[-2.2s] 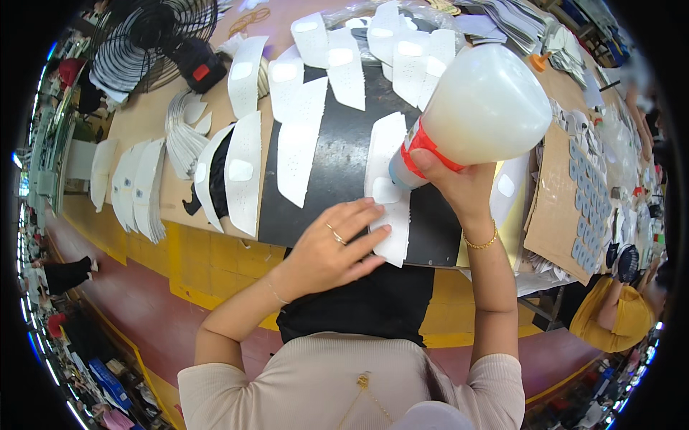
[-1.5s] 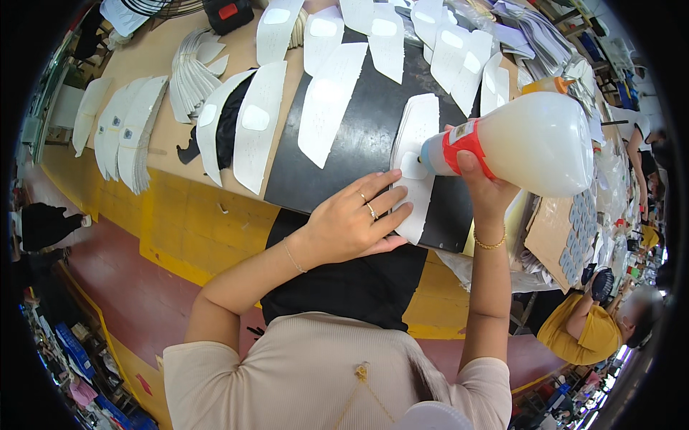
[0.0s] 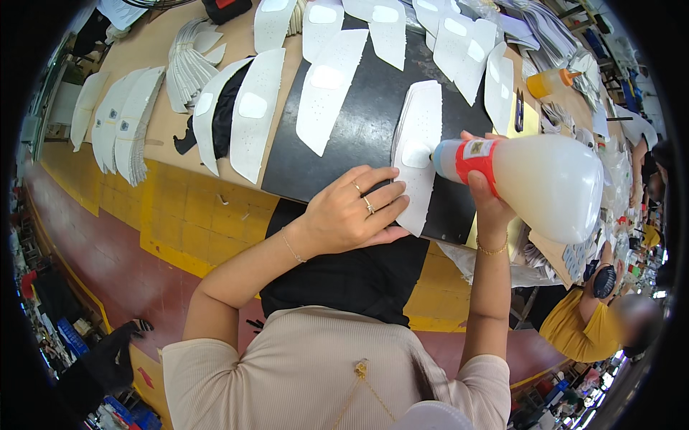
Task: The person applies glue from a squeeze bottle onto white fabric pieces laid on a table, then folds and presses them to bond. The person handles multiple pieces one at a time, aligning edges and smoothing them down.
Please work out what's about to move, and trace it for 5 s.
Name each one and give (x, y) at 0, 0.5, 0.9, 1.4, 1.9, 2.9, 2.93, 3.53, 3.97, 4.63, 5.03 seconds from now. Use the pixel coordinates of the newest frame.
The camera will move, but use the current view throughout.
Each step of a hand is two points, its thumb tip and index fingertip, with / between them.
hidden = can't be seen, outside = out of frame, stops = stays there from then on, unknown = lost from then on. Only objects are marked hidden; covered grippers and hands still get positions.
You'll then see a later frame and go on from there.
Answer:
glue squeeze bottle with red label: (519, 177) (523, 168) (578, 203) (571, 197) (560, 176) (474, 104) (473, 108) (511, 138) (513, 168) (505, 141) (557, 162)
white fabric piece: (417, 155) (417, 155) (407, 155) (412, 143) (396, 17) stops
left hand: (398, 227)/(402, 201) (398, 206)/(400, 181) (422, 103)/(412, 87) (434, 80)/(427, 70) outside (393, 224)/(403, 194) (393, 224)/(403, 194) (393, 219)/(400, 189) (392, 220)/(399, 189) (392, 218)/(400, 191) (411, 97)/(412, 81)
right hand: (453, 175)/(485, 132) (486, 180)/(501, 120) (582, 216)/(570, 163) (575, 212)/(556, 160) (561, 182)/(547, 141) (406, 138)/(423, 105) (406, 140)/(422, 107) (432, 149)/(454, 117) (437, 174)/(469, 131) (434, 150)/(462, 116) (565, 176)/(528, 136)

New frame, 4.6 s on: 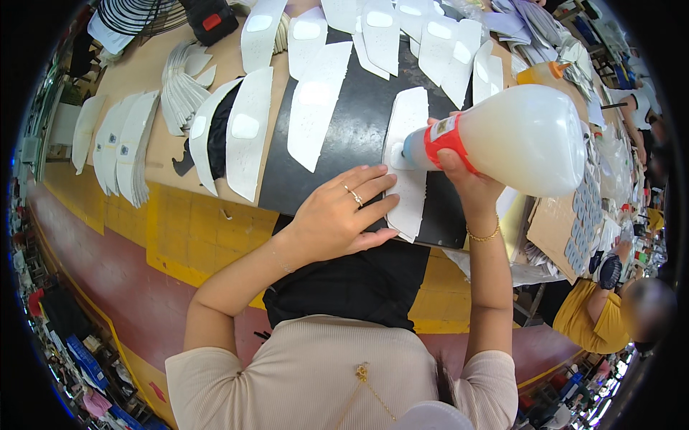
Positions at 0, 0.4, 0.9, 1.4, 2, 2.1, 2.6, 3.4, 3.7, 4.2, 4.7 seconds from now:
glue squeeze bottle with red label: (493, 142) (548, 159) (541, 170) (544, 177) (540, 155) (532, 141) (469, 83) (467, 105) (478, 110) (499, 126) (563, 147)
white fabric piece: (404, 161) (404, 161) (399, 160) (407, 60) (409, 38) stops
left hand: (387, 226)/(393, 200) (397, 106)/(398, 89) (409, 108)/(407, 94) (430, 9)/(430, 5) (409, 57)/(413, 41) (392, 157)/(407, 132) (392, 232)/(399, 201) (393, 230)/(398, 200) (391, 229)/(400, 201) (391, 231)/(399, 202) (385, 161)/(387, 139)
right hand: (423, 157)/(448, 120) (557, 173)/(518, 134) (545, 186)/(514, 150) (545, 193)/(514, 159) (526, 161)/(521, 128) (503, 144)/(510, 115) (410, 112)/(430, 85) (391, 137)/(410, 106) (405, 137)/(426, 107) (440, 139)/(465, 115) (563, 152)/(559, 112)

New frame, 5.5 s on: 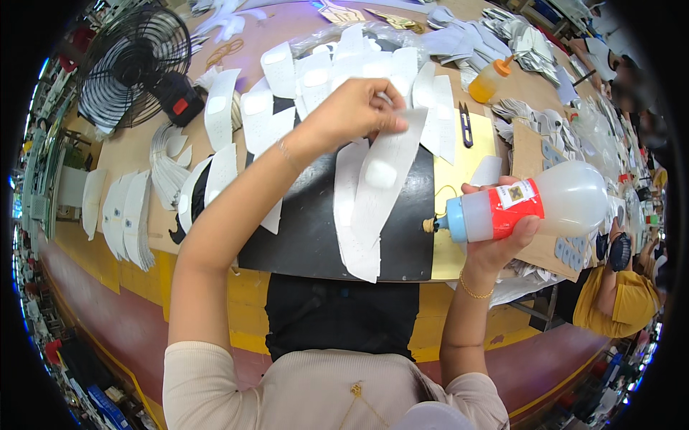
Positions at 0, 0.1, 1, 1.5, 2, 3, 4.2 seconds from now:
glue squeeze bottle with red label: (530, 205) (528, 211) (431, 141) (397, 146) (436, 183) (420, 187) (527, 191)
white fabric piece: (382, 174) (394, 132) (380, 101) stops
left hand: (408, 127)/(399, 113) (416, 92)/(409, 78) (358, 274)/(363, 254) (363, 277)/(359, 255) (365, 275)/(360, 256) (366, 274)/(360, 256) (348, 158)/(342, 139)
right hand: (536, 219)/(502, 174) (538, 225)/(503, 179) (379, 174)/(399, 141) (340, 193)/(354, 159) (379, 206)/(402, 172) (352, 217)/(361, 181) (529, 202)/(525, 156)

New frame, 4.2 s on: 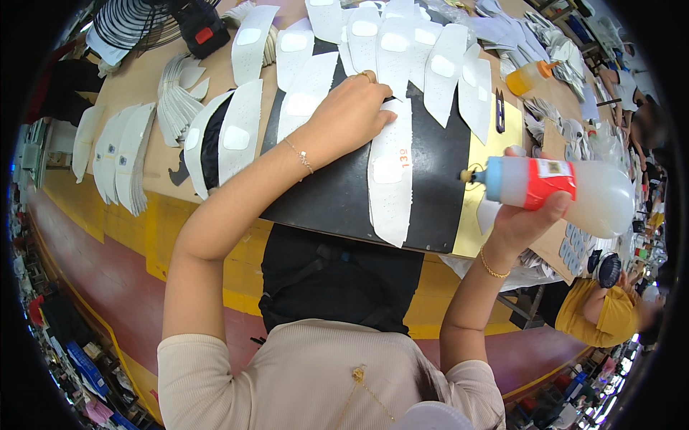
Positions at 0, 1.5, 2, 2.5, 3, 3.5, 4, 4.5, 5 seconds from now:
glue squeeze bottle with red label: (560, 187) (543, 194) (528, 174) (467, 106) (437, 109) (462, 129) (486, 150) (515, 139) (528, 158)
white fabric piece with red number: (390, 171) (373, 137) (331, 60) stops
left hand: (389, 116)/(385, 96) (370, 79)/(367, 57) (359, 52)/(354, 25) (383, 225)/(384, 197) (381, 225)/(381, 199) (381, 223)/(380, 198) (381, 224)/(381, 197) (375, 151)/(371, 132) (397, 119)/(391, 106)
right hand: (565, 197)/(559, 156) (546, 199)/(532, 168) (515, 176)/(523, 142) (406, 130)/(426, 104) (373, 152)/(388, 120) (393, 158)/(408, 128) (417, 166)/(442, 131) (470, 141)/(495, 115) (508, 158)/(523, 131)

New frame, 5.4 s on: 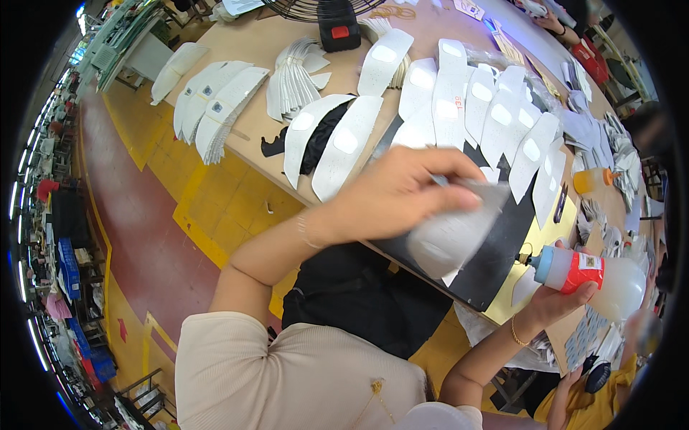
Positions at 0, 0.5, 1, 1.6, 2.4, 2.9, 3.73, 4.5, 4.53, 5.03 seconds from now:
glue squeeze bottle with red label: (590, 276) (577, 267) (544, 209) (526, 187) (540, 215) (539, 227) (551, 211) (668, 243) hidden (608, 169)
white fabric piece: (458, 228) (370, 145) stops
left hand: (468, 200)/(475, 184) (394, 98)/(395, 87) (436, 273)/(451, 248) (439, 271)/(449, 246) (439, 271)/(447, 247) (438, 270)/(446, 246) (437, 271)/(445, 249) (429, 269)/(440, 253) (430, 267)/(441, 253) (432, 255)/(441, 248)
right hand: (593, 284)/(587, 250) (575, 270)/(576, 239) (500, 202)/(524, 190) (470, 195)/(492, 176) (483, 214)/(508, 197) (490, 221)/(515, 203) (507, 205)/(532, 190) (653, 225)/(663, 219) (648, 218)/(663, 213) (617, 171)/(616, 159)

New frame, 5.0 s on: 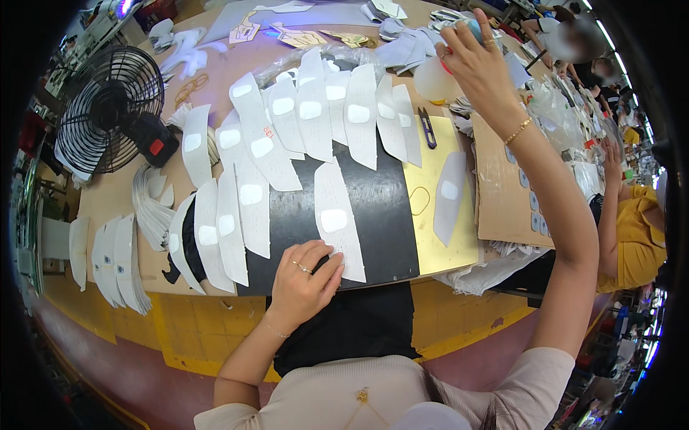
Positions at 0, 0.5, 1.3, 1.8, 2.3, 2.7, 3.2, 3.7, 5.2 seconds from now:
glue squeeze bottle with red label: (447, 64) (461, 102) stops
white fabric piece: (388, 116) (388, 116) (394, 107) (388, 90) (384, 76) (392, 83) (400, 117) stops
left hand: (338, 267)/(339, 258) (339, 271)/(339, 259) (376, 151)/(379, 147) (377, 78)/(376, 80) (370, 65)/(368, 68) (373, 74)/(372, 73) (402, 143)/(404, 135) (356, 242)/(362, 226) (347, 237)/(355, 226)
right hand: (458, 57)/(449, 48) (471, 99)/(463, 89) (395, 223)/(398, 199) (387, 143)/(385, 144) (373, 113)/(377, 108) (403, 105)/(404, 110) (482, 172)/(482, 168) (499, 65)/(501, 57) (497, 56)/(498, 64)

